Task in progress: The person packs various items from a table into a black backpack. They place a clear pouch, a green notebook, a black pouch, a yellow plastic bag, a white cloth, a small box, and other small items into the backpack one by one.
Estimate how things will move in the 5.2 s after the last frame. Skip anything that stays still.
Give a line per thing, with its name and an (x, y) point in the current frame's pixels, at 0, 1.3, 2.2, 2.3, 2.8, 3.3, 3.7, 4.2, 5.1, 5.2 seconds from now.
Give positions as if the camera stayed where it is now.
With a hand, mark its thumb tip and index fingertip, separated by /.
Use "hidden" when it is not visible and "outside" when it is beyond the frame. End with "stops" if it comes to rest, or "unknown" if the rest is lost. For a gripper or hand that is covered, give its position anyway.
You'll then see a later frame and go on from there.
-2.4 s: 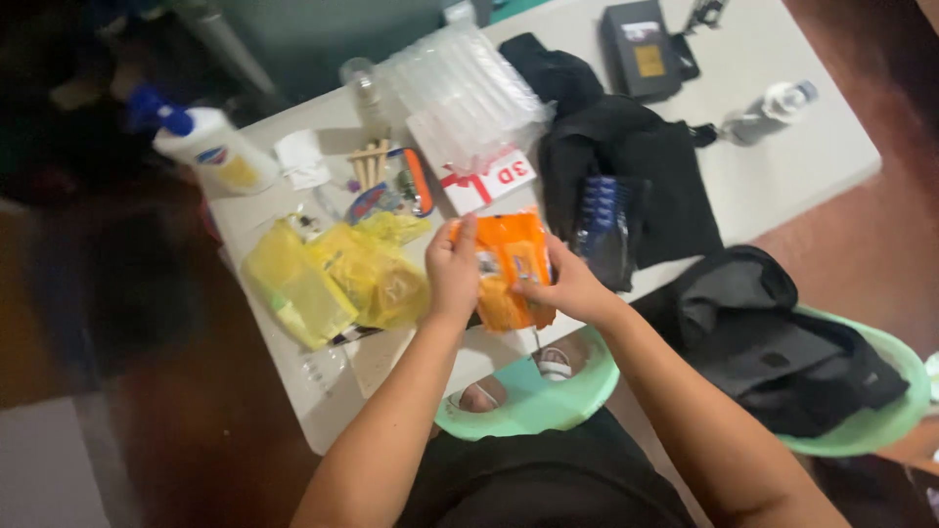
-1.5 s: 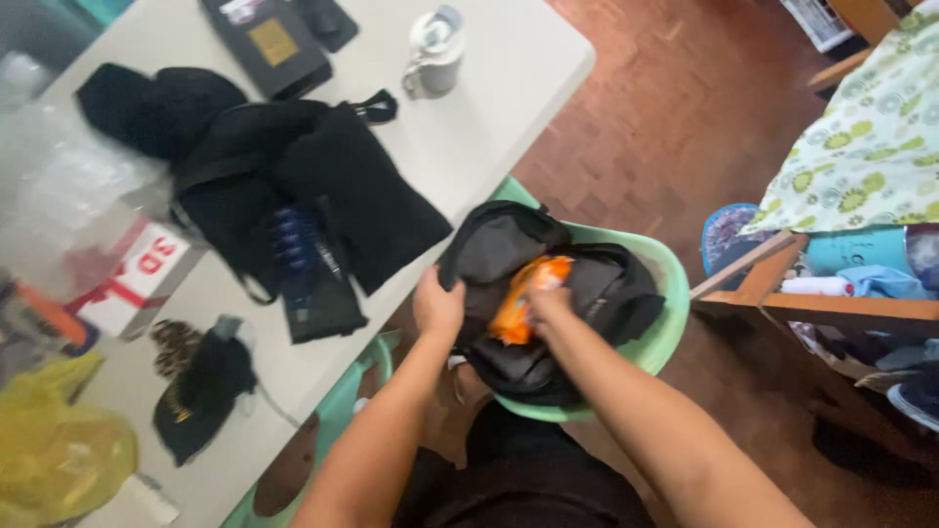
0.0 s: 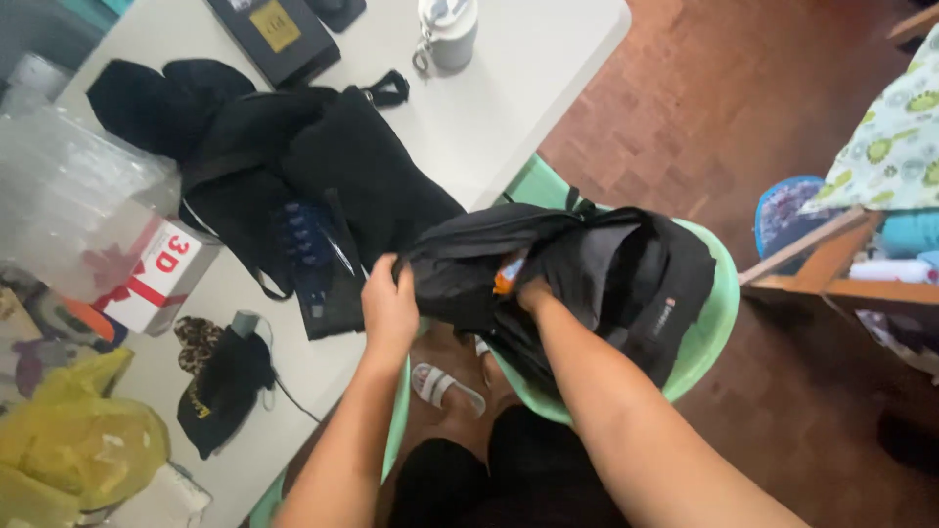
black backpack: (580, 286) (509, 348) stops
yellow plastic bag: (81, 437) outside outside (2, 503) outside outside outside outside outside outside
left hand: (402, 260)/(395, 251) (68, 511)/(26, 504) outside outside outside (11, 467)/(50, 425) outside (30, 472)/(34, 451) (61, 500)/(24, 468) (66, 491)/(25, 475)
right hand: (520, 280)/(540, 263) (159, 439)/(153, 436) (96, 484)/(68, 460) (111, 465)/(84, 449) (60, 499)/(36, 459) outside (115, 515)/(96, 520) (122, 514)/(122, 504) (113, 451)/(92, 418) (118, 455)/(81, 426)

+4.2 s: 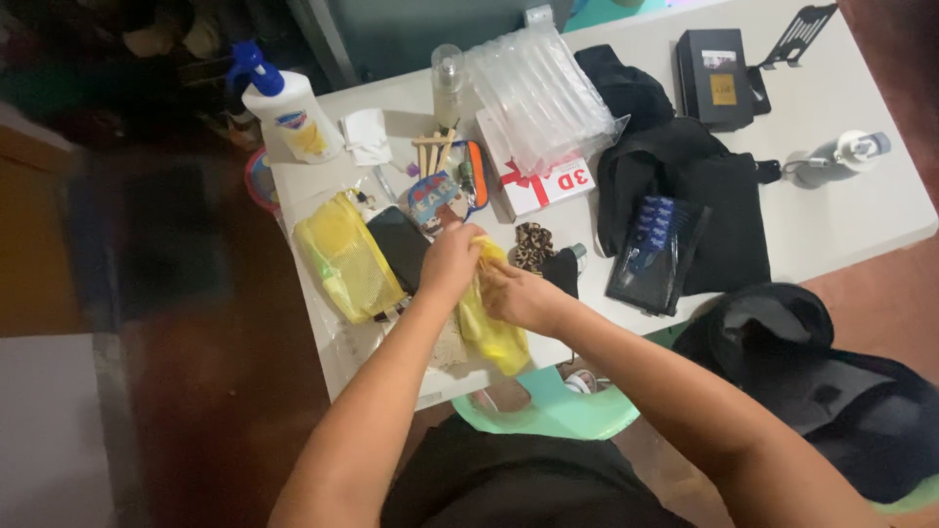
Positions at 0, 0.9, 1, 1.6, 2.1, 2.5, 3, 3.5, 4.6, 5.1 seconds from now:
yellow plastic bag: (491, 315) (521, 277) (521, 279) (511, 296) (517, 297) (517, 297) (517, 297) (517, 297) (517, 297) (534, 286)
white cloth: (448, 352) (448, 352) (448, 352) (448, 352) (439, 354) (459, 329) (506, 296) (574, 231) (783, 272) (736, 212)
black smartphone: (399, 246) (399, 246) (399, 246) (399, 246) (414, 259) (428, 256) (435, 256) stops
left hand: (475, 248)/(482, 238) (516, 278)/(500, 244) (512, 275)/(488, 248) (434, 324)/(412, 258) (441, 324)/(435, 260) (444, 307)/(435, 258) (441, 301)/(437, 260) (491, 270)/(487, 269) (591, 248)/(563, 195) (560, 264)/(534, 238)
right hand: (504, 315)/(502, 309) (547, 272)/(544, 244) (553, 276)/(541, 243) (456, 348)/(455, 322) (451, 318)/(467, 315) (485, 299)/(488, 281) (540, 276)/(516, 255) (606, 242)/(591, 220) (648, 200)/(665, 159) (652, 219)/(668, 180)

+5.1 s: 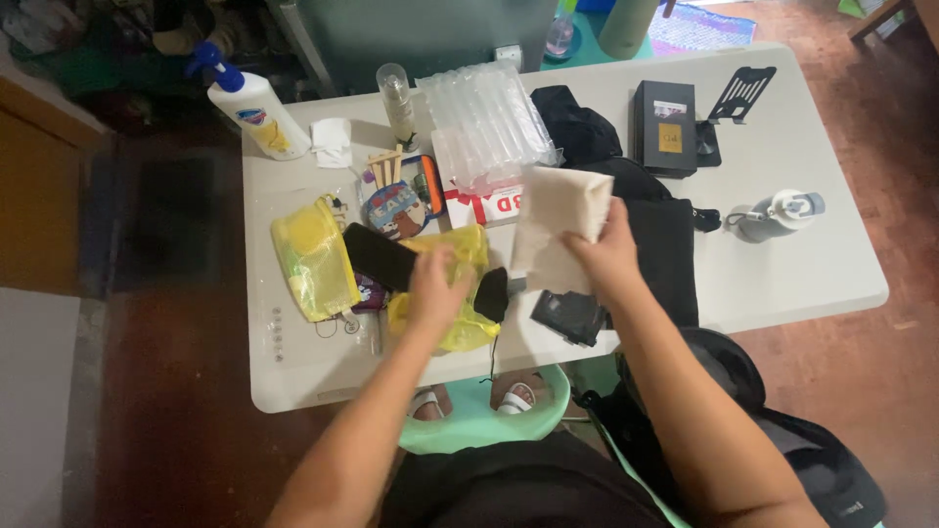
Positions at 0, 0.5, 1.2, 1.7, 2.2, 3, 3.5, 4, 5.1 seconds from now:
yellow plastic bag: (448, 290) (442, 292) (431, 277) (445, 267) (430, 293) (436, 256) (497, 249) (483, 260) (443, 303)
white cloth: (560, 227) (522, 308) (475, 294) (500, 265) hidden hidden hidden hidden (607, 179)
left hand: (479, 274)/(460, 248) (439, 329)/(445, 320) (436, 324)/(434, 313) (485, 311)/(511, 292) (466, 280)/(495, 242) (488, 322)/(523, 310) (447, 235)/(452, 208) (453, 263)/(467, 247) (430, 285)/(377, 238)
right hand: (563, 240)/(584, 206) (539, 284)/(520, 286) (481, 286)/(475, 272) (429, 295)/(419, 289) (448, 265)/(441, 246) (486, 289)/(487, 252) (499, 284)/(516, 254) (508, 268)/(536, 243) (629, 188)/(620, 180)

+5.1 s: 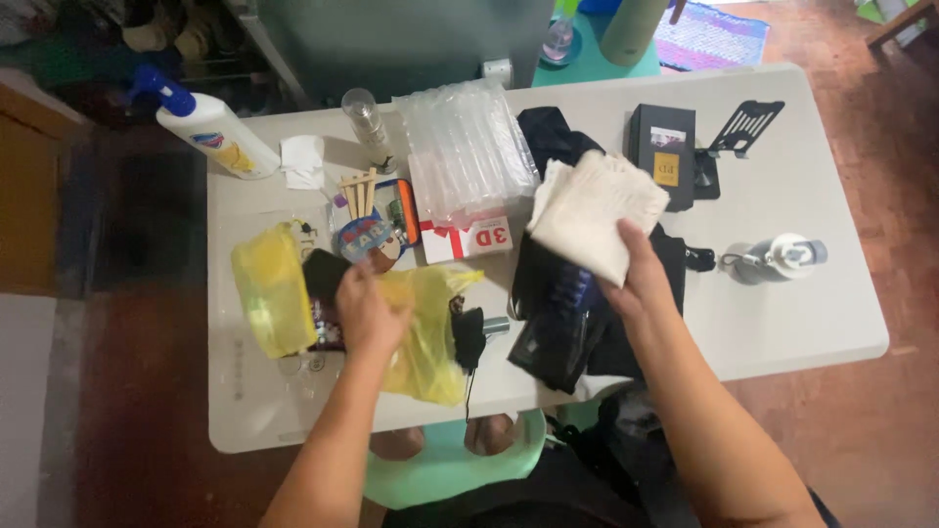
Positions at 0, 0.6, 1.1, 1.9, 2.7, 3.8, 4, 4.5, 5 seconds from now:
yellow plastic bag: (423, 330) (431, 309) stops
white cloth: (594, 214) (505, 194) (548, 168) (565, 153) (526, 222) (505, 238) (509, 236) (506, 227) (498, 249)
left hand: (410, 312)/(354, 263) (473, 218)/(473, 191) (478, 209)/(487, 191) (480, 167)/(489, 163) (496, 245)/(508, 193) (476, 227)/(503, 197) (473, 225)/(509, 189) (475, 242)/(496, 196) (479, 221)/(495, 200)
right hand: (617, 224)/(609, 212) (531, 205)/(525, 178) (562, 187)/(561, 168) (577, 172)/(573, 149) (557, 217)/(542, 198) (528, 235)/(499, 211) (528, 233)/(508, 209) (535, 218)/(517, 206) (519, 239)/(507, 228)

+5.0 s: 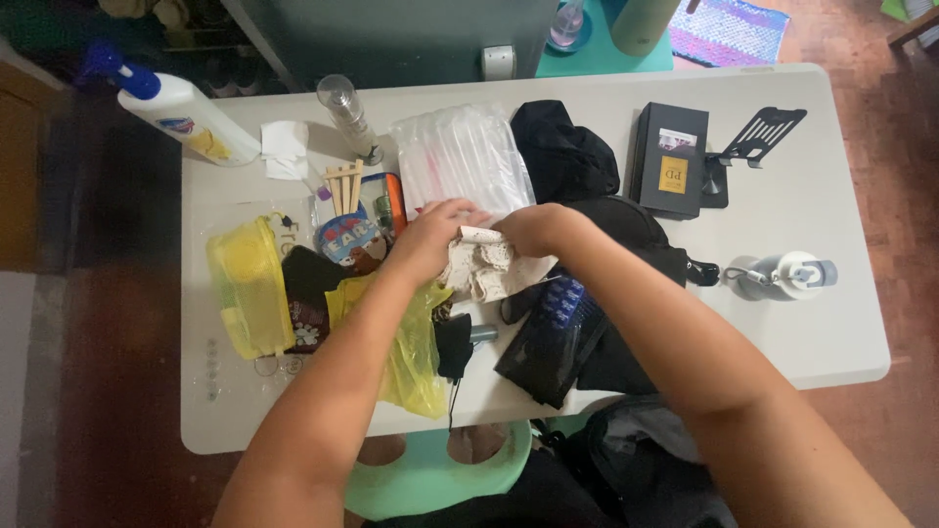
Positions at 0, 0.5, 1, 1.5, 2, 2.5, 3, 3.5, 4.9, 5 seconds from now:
white cloth: (491, 264) (495, 271) (517, 250) (516, 250) (507, 255) (503, 262) (509, 260) (514, 243) (526, 214) (531, 203)
clear air-cushion bag: (464, 167) (464, 171) (458, 168) (460, 165) (457, 165) (454, 168) (459, 165) (455, 151) (471, 170) (483, 153)
left hand: (471, 237)/(490, 214) (469, 249)/(505, 227) (463, 253)/(492, 215) (488, 224)/(491, 206) (486, 233)/(491, 223) (457, 234)/(462, 209) (466, 244)/(466, 217) (494, 222)/(508, 191) (517, 260)/(529, 203) (508, 274)/(531, 234)
right hand: (515, 254)/(503, 241) (519, 251)/(520, 234) (522, 224)/(525, 210) (522, 213)/(527, 232) (528, 216)/(518, 220) (512, 226)/(515, 227) (541, 238)/(565, 214) (511, 277)/(542, 266) (511, 277)/(540, 217) (513, 272)/(548, 225)

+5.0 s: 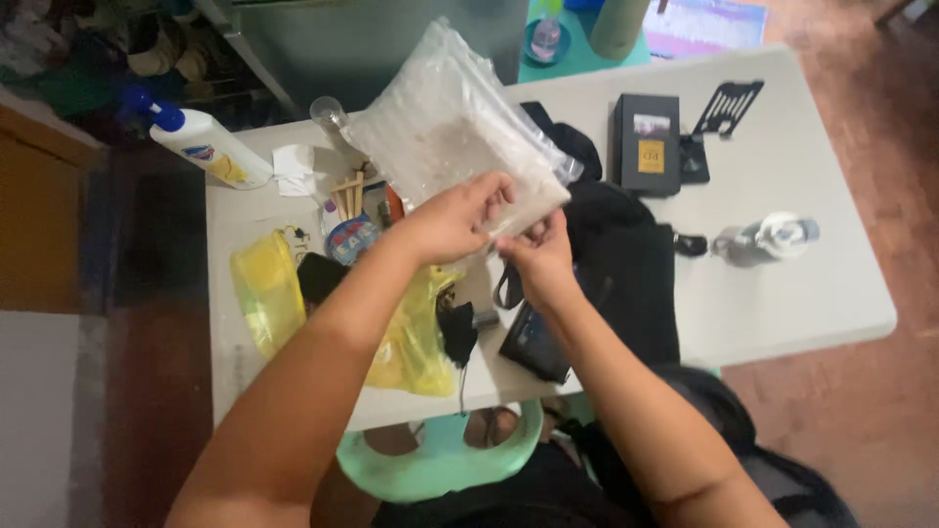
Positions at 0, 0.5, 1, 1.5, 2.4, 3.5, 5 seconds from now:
black backpack: (712, 440) (712, 440) (712, 440) (712, 440) (690, 477) (703, 489) (705, 483)
yellow plastic bag: (414, 337) (414, 337) (414, 337) (414, 337) (414, 337) (414, 337) (362, 296)
white cloth: (506, 176) (525, 266) (602, 336) (877, 482) (752, 470) (708, 473) (690, 448)
clear air-cushion bag: (458, 135) (477, 215) (578, 288) (870, 445) (736, 467) (710, 474) (684, 448)
black drawstring pouch: (458, 333) (458, 333) (458, 333) (458, 333) (458, 333) (458, 333) (473, 295)
left hand: (490, 240)/(507, 200) (495, 281)/(511, 254) (556, 342)/(576, 272) (731, 468)/(741, 458) outside/(645, 504) (672, 494)/(663, 480) (314, 325)/(325, 290)
right hand: (499, 243)/(529, 198) (502, 296)/(563, 227) (546, 343)/(618, 315) (871, 467)/outside (694, 473)/(679, 460) (691, 481)/(667, 432) (488, 338)/(505, 316)

